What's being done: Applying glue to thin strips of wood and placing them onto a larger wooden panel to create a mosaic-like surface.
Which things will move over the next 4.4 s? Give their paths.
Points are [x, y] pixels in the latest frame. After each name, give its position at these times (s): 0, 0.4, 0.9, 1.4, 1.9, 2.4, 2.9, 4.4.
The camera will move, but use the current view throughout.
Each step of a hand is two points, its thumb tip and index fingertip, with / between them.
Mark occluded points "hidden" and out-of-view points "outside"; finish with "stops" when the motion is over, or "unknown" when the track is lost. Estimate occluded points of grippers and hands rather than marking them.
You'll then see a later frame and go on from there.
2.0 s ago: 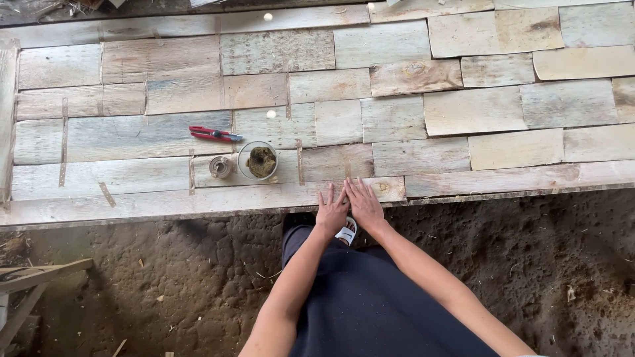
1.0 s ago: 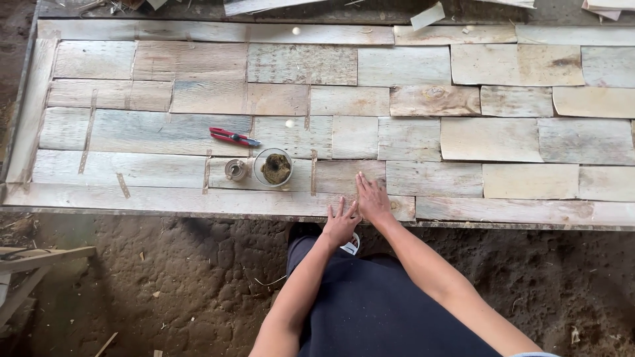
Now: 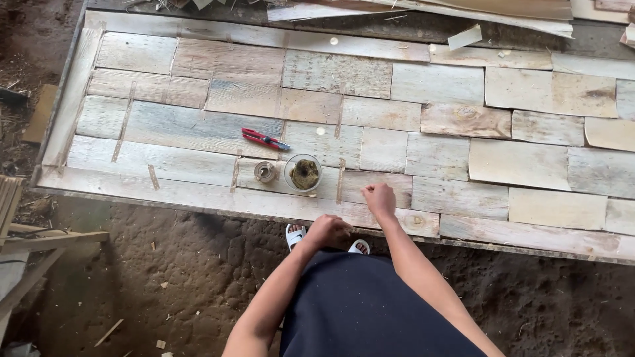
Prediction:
roll of brown paper tape: [265, 172] [265, 172] [258, 168] [250, 163] [247, 174] [252, 184] [254, 187] [259, 187]
clear bowl with sponge: [304, 173] [304, 173] [297, 172] [287, 179] [268, 173] stops
left hand: [345, 233]/[350, 230] [281, 189]/[277, 205] [257, 187]/[264, 160] [258, 175]/[249, 153] [258, 187]/[257, 161] [262, 204]/[265, 172] [266, 202]/[271, 177] [272, 200]/[272, 177]
right hand: [361, 192]/[360, 194] [330, 178]/[324, 178] [306, 175]/[307, 167] [300, 177]/[302, 171] [246, 181]/[251, 161] [252, 187]/[259, 173] [260, 187]/[264, 175] [263, 179]/[274, 158]

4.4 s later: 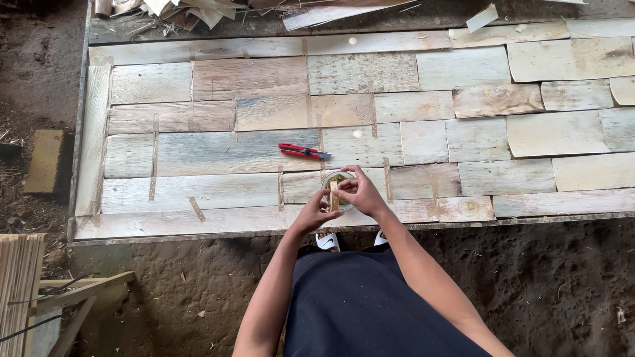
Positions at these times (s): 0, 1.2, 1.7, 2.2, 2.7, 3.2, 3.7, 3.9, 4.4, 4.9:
left hand: [345, 213]/[335, 189] [341, 220]/[339, 202] [340, 216]/[339, 196] [339, 214]/[339, 196] [337, 208]/[334, 193] [333, 204]/[334, 190] [333, 205]/[335, 187] [334, 204]/[334, 189] [335, 208]/[335, 190] [331, 201]/[332, 188]
right hand: [336, 193]/[341, 170] [350, 175]/[359, 158] [333, 201]/[334, 191] [335, 195]/[337, 187] [332, 202]/[332, 192] [330, 201]/[331, 191] [331, 197]/[333, 188] stops

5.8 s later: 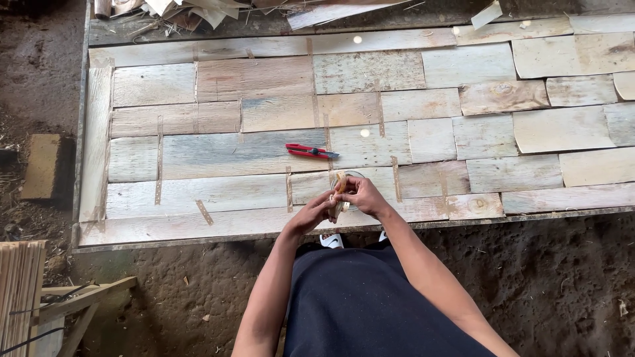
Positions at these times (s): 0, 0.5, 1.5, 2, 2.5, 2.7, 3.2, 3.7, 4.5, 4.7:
roll of brown paper tape: [333, 207] [315, 189] [286, 191] stops
strip of perforated brown tape: [339, 182] [346, 158] [331, 172] [311, 176] [314, 179] [317, 177] [321, 182] stops
left hand: [334, 203]/[342, 192] [314, 190]/[316, 173] [296, 172]/[319, 189] [287, 155]/[297, 152] [279, 165]/[277, 160] [280, 166]/[277, 164] [278, 165]/[266, 154] [349, 216]/[353, 193] [350, 218]/[351, 189] [353, 222]/[354, 189]
right hand: [332, 199]/[334, 190] [348, 172]/[350, 168] [334, 180]/[333, 176] [343, 197]/[341, 190] [355, 193]/[354, 187] [359, 192]/[359, 187] [356, 197]/[356, 196] [356, 196]/[356, 198] [353, 200]/[354, 205] [355, 196]/[354, 205]

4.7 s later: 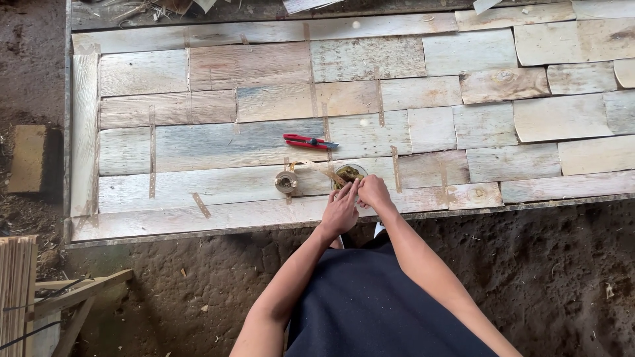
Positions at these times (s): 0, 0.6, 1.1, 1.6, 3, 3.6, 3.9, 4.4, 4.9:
clear bowl with sponge: [349, 179] [349, 179] [349, 179] [349, 179] [349, 179] [345, 177] [317, 172] stops
strip of perforated brown tape: [325, 170] [323, 168] [327, 166] [341, 176] [381, 180] [433, 153] [423, 159] [390, 161] [372, 161]
left hand: [355, 213]/[356, 179] [350, 205]/[352, 170] [350, 206]/[351, 170] [348, 207]/[353, 169] [355, 207]/[355, 170] [353, 196]/[355, 193] [331, 186]/[333, 184] [381, 153]/[383, 149] [376, 156]/[375, 148]
right hand: [357, 186]/[356, 195] [356, 187]/[356, 192] [359, 188]/[359, 191] [372, 186]/[370, 190] [411, 173]/[410, 175] [447, 141]/[444, 153] [439, 136]/[434, 156] [400, 138]/[397, 163] [382, 135]/[384, 160]

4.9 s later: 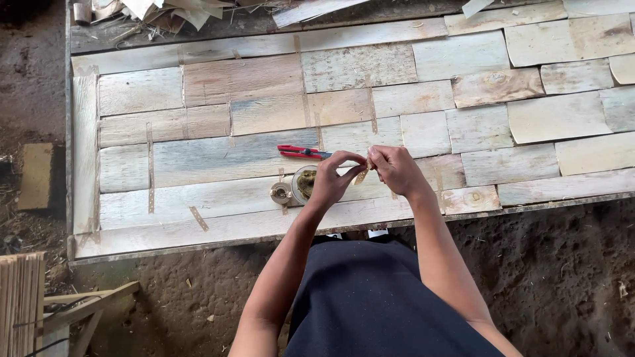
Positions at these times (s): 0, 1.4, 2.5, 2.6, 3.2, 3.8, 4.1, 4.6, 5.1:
strip of perforated brown tape: [362, 174] [403, 147] [427, 140] [428, 139] [429, 134] [424, 126] [417, 135] [415, 141] [410, 137]
left hand: [366, 168]/[365, 161] [407, 142]/[390, 133] [407, 167]/[407, 144] [409, 167]/[408, 143] [411, 160]/[411, 139] [412, 172]/[407, 148] [411, 183]/[404, 160] [416, 189]/[406, 167] [417, 178]/[405, 166]
right hand: [370, 148]/[374, 173] [408, 147]/[408, 145] [458, 133]/[454, 130] [460, 133]/[456, 129] [462, 124]/[460, 120] [449, 93]/[447, 90] [432, 93]/[430, 92] [421, 100]/[419, 100] [411, 101]/[409, 100]

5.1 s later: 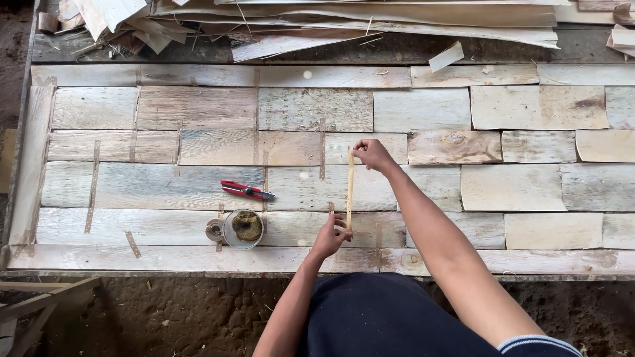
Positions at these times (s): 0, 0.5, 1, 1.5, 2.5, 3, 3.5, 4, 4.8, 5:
left hand: [351, 233]/[343, 219] [351, 235]/[342, 221] [355, 234]/[345, 222] [354, 233]/[345, 222] [354, 233]/[347, 222] [353, 233]/[346, 222] [346, 219]/[346, 221] stops
right hand: [354, 155]/[354, 153] [353, 157]/[353, 154] [351, 159]/[353, 155] [351, 158]/[352, 154] [351, 157]/[353, 154] [349, 155]/[358, 150] [353, 187]/[355, 191] [351, 234]/[353, 236] stops

